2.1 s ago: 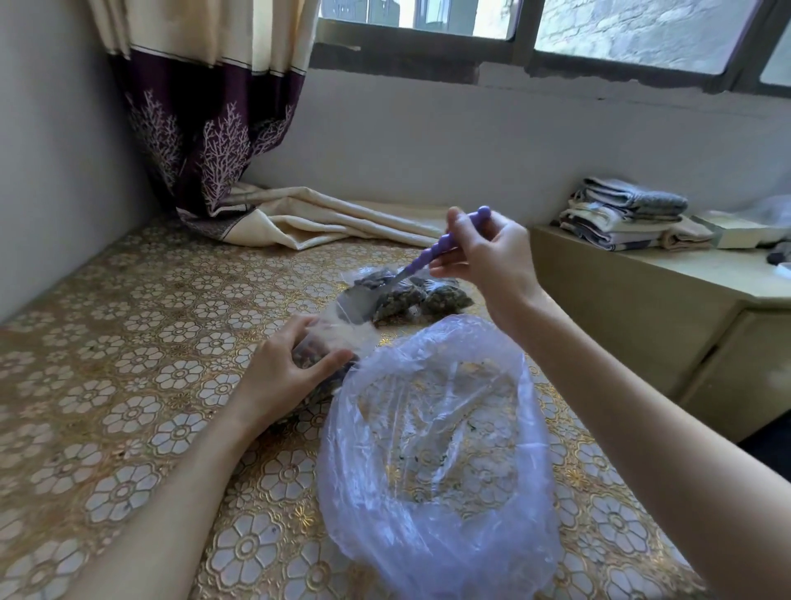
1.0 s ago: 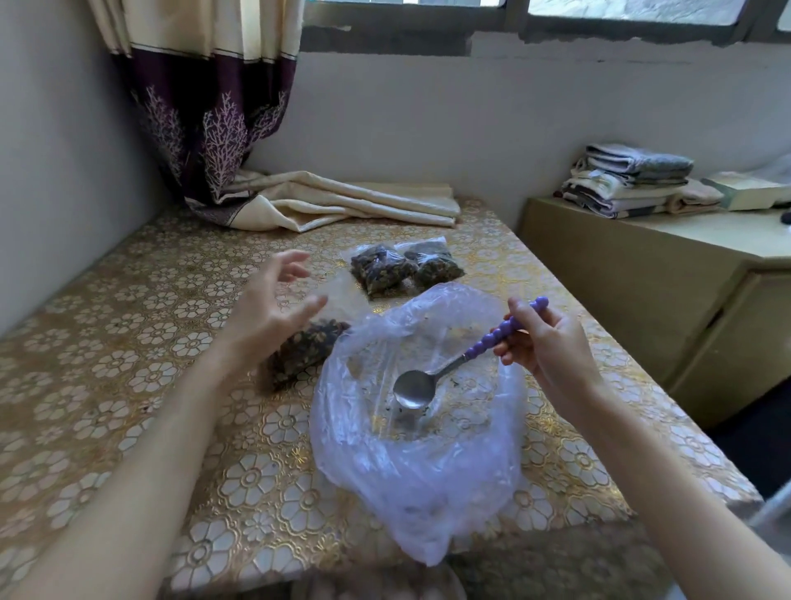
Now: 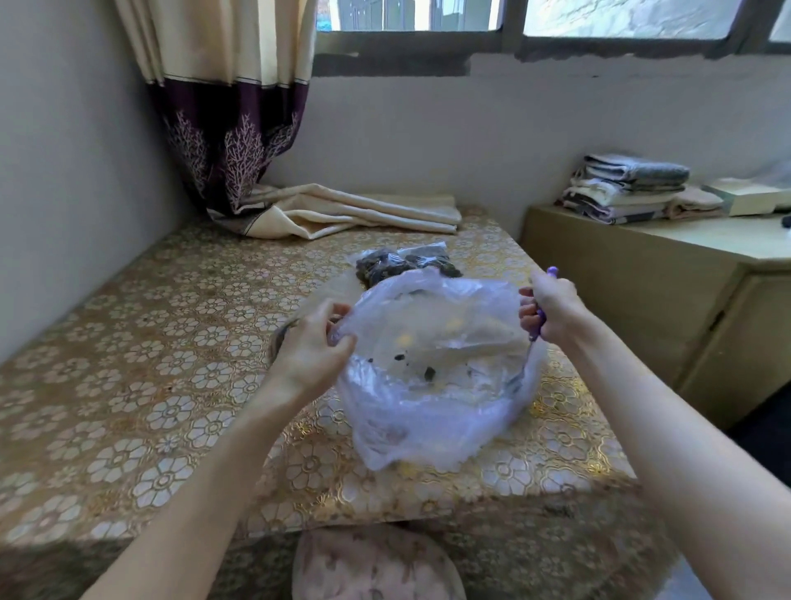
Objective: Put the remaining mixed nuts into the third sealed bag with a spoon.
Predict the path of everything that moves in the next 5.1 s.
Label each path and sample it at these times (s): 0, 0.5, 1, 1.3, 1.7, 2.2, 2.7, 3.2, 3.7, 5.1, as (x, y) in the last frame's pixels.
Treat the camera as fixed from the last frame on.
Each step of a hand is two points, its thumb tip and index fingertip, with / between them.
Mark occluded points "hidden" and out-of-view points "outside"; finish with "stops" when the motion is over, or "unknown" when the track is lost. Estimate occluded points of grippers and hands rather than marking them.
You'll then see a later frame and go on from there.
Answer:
metal spoon with purple handle: (540, 319) (533, 309) (526, 279) (528, 324) (526, 371) (498, 391) (501, 385) (490, 353) (488, 350) (544, 332)
large translucent plastic bag: (435, 365) (432, 352) (427, 318) (423, 333) (412, 327) (457, 314) (472, 317) (464, 330) (473, 339) (486, 351)
left hand: (357, 327)/(359, 305) (352, 331)/(350, 326) (355, 324)/(353, 324) (383, 345)/(326, 319) (367, 321)/(333, 262) (399, 229)/(384, 189) (421, 232)/(421, 205) (438, 252)/(446, 230) (405, 293)/(400, 301) (381, 311)/(378, 310)
right hand: (530, 284)/(537, 285) (492, 275)/(502, 266) (486, 235)/(494, 235) (485, 272)/(493, 274) (446, 332)/(447, 336) (421, 357)/(422, 367) (433, 340)/(427, 348) (467, 255)/(445, 296) (453, 285)/(464, 289) (568, 296)/(560, 325)

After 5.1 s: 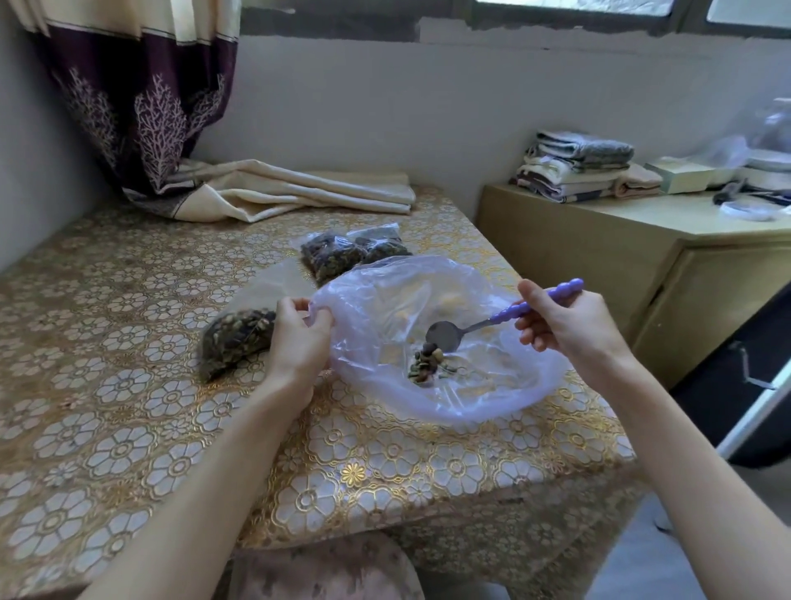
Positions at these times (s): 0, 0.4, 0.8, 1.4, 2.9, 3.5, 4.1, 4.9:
metal spoon with purple handle: (497, 318) (498, 325) (508, 326) (476, 337) (291, 233) (493, 306) (497, 309) (499, 317)
large translucent plastic bag: (439, 339) (437, 346) (432, 330) (439, 316) (425, 322) (425, 322) (425, 322) (448, 309)
small zip bag of mixed nuts: (245, 328) (245, 328) (245, 328) (245, 328) (227, 313) (256, 319) (284, 312) (281, 329)
left hand: (323, 302)/(320, 301) (317, 296)/(315, 299) (318, 266)/(314, 268) (362, 236)/(353, 235) (264, 332)/(231, 285) (291, 333)/(266, 289) (293, 319)/(255, 275) (405, 268)/(403, 269)
right hand: (520, 278)/(512, 310) (524, 279)/(509, 317) (537, 272)/(526, 316) (503, 300)/(494, 330) (321, 212)/(303, 226) (526, 263)/(508, 297) (526, 270)/(507, 306) (530, 280)/(510, 316)

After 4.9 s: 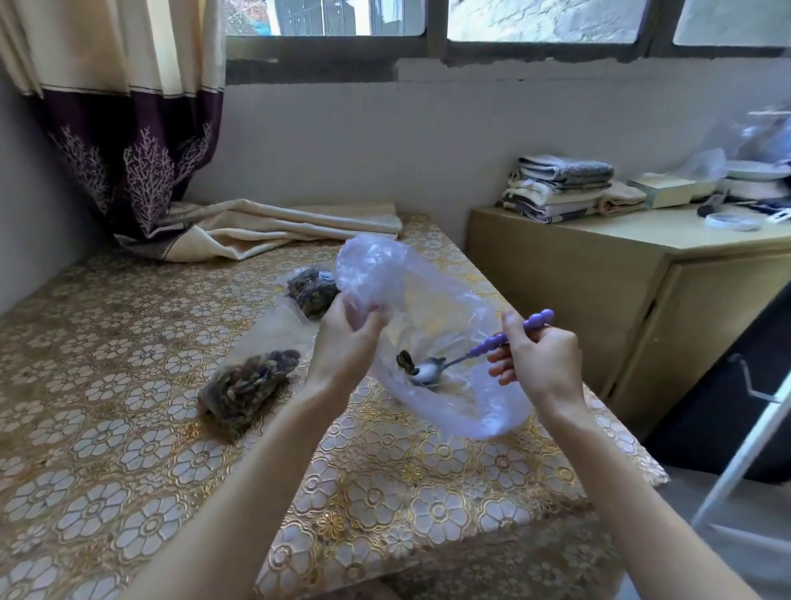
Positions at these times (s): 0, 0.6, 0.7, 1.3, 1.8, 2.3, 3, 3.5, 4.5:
metal spoon with purple handle: (480, 349) (484, 350) (487, 349) (422, 291) (201, 281) (164, 277) (475, 318) (492, 340) (462, 268)
large translucent plastic bag: (433, 340) (428, 322) (427, 327) (416, 336) (416, 336) (416, 336) (416, 336) (421, 318) (397, 324)
small zip bag of mixed nuts: (256, 375) (256, 375) (256, 375) (267, 364) (228, 353) (237, 361) (252, 378) stops
left hand: (382, 305)/(380, 306) (385, 285)/(387, 274) (384, 287)/(382, 283) (303, 391)/(254, 313) (261, 382)/(228, 333) (266, 383)/(228, 331) (373, 332)/(364, 350) (379, 286)/(384, 279) (299, 331)/(255, 280)
right hand: (508, 310)/(490, 347) (508, 324)/(493, 348) (514, 322)/(498, 347) (502, 259)/(480, 285) (372, 238)/(349, 273) (382, 242)/(360, 261) (517, 291)/(503, 323) (508, 316)/(490, 350) (515, 252)/(490, 278)

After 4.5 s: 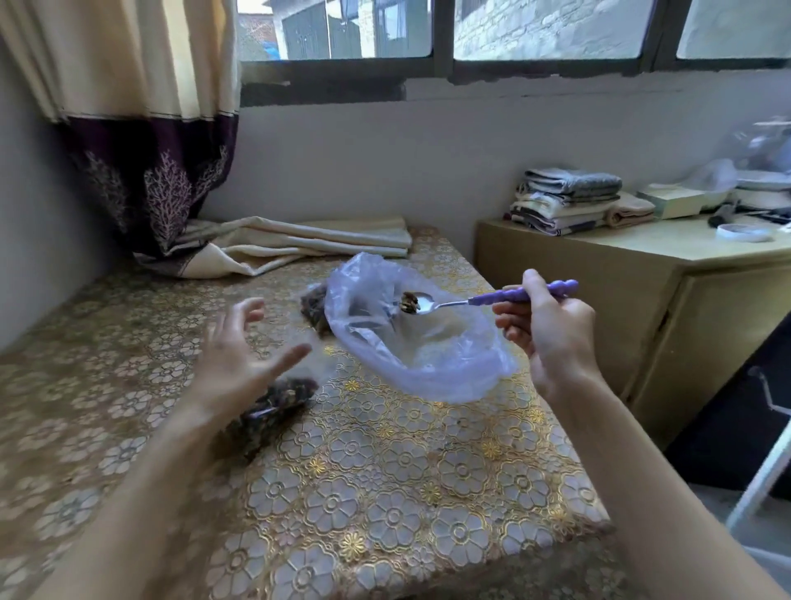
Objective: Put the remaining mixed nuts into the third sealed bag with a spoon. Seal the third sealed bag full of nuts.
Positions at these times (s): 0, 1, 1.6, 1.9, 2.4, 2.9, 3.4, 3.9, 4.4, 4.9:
metal spoon with purple handle: (486, 299) (397, 298) (405, 386) stops
small zip bag of mixed nuts: (278, 398) (223, 381) (231, 397) (238, 401) (209, 417) (238, 401) (243, 399) (258, 403) (271, 396) (276, 394)
left hand: (315, 350)/(270, 300) (278, 385)/(245, 349) (260, 416)/(249, 355) (262, 390)/(245, 346) (218, 346)/(243, 333) (214, 349)/(220, 343) (227, 338)/(230, 339) (241, 344)/(242, 343) (258, 342)/(259, 342) (271, 345)/(268, 345)
right hand: (527, 270)/(504, 296) (459, 280)/(441, 296) (452, 330)/(459, 356) (322, 342)/(327, 322) (293, 348)/(288, 351) (305, 329)/(297, 303) (314, 325)/(317, 333) (328, 327)/(326, 321) (318, 329)/(321, 329) (316, 332)/(314, 333)

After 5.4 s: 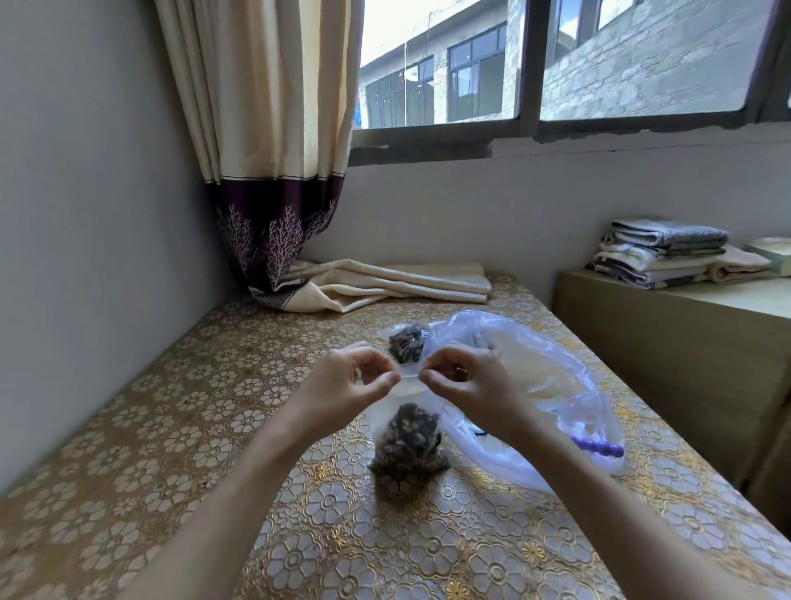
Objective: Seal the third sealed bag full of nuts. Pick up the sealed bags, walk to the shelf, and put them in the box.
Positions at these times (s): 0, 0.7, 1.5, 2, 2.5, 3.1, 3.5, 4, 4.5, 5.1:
small zip bag of mixed nuts: (408, 427) (408, 427) (409, 420) (360, 338) (351, 335) (344, 299) (340, 324) (322, 319) (322, 271) (408, 298)
small zip bag of mixed nuts: (407, 343) (407, 343) (407, 343) (407, 343) (415, 359) (367, 319) (362, 354) (338, 349) (338, 303) (423, 352)
small zip bag of mixed nuts: (465, 343) (465, 343) (465, 343) (465, 343) (465, 343) (465, 343) (465, 343) (463, 350) (446, 284) outside
left hand: (399, 380)/(399, 377) (411, 374)/(411, 371) (419, 440)/(407, 391) (365, 354)/(365, 340) (357, 326)/(358, 334) (349, 264)/(370, 311) (360, 305)/(358, 338) (337, 303)/(337, 329) (336, 257)/(336, 278) (422, 284)/(430, 309)
right hand: (419, 374)/(417, 376) (412, 373)/(411, 372) (446, 374)/(454, 377) (429, 288)/(429, 301) (397, 343)/(407, 342) (359, 277)/(365, 269) (427, 277)/(416, 280) (450, 335)/(461, 333) (440, 255)/(447, 259) outside

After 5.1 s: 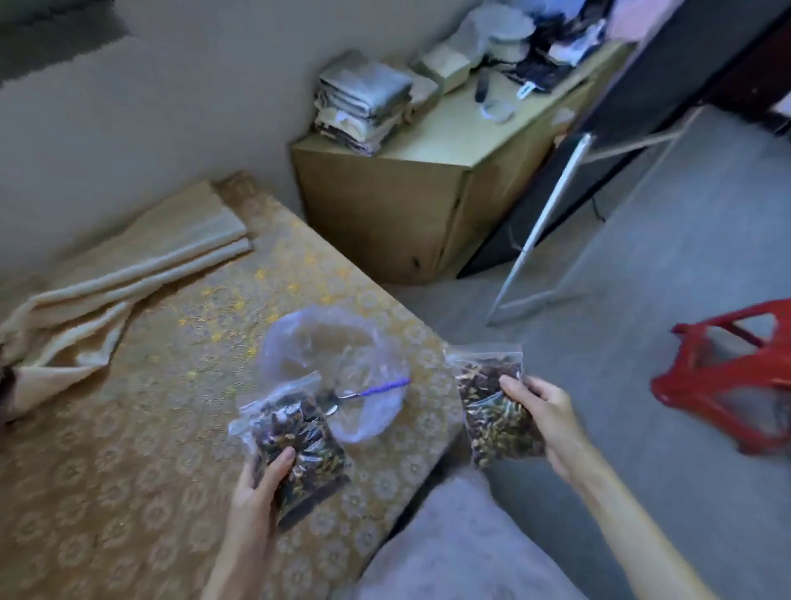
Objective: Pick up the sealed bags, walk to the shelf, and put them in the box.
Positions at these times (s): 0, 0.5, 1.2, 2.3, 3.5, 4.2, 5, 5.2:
small zip bag of mixed nuts: (282, 460) (474, 370) (695, 225) outside outside outside outside outside
small zip bag of mixed nuts: (298, 445) (473, 372) (688, 244) outside outside outside outside outside
small zip bag of mixed nuts: (496, 406) (696, 462) outside outside outside outside outside outside
left hand: (295, 459)/(291, 433) (499, 371)/(467, 357) (721, 231)/(697, 233) outside outside outside outside outside
right hand: (498, 382)/(491, 392) (717, 440)/(704, 444) outside outside outside outside outside outside

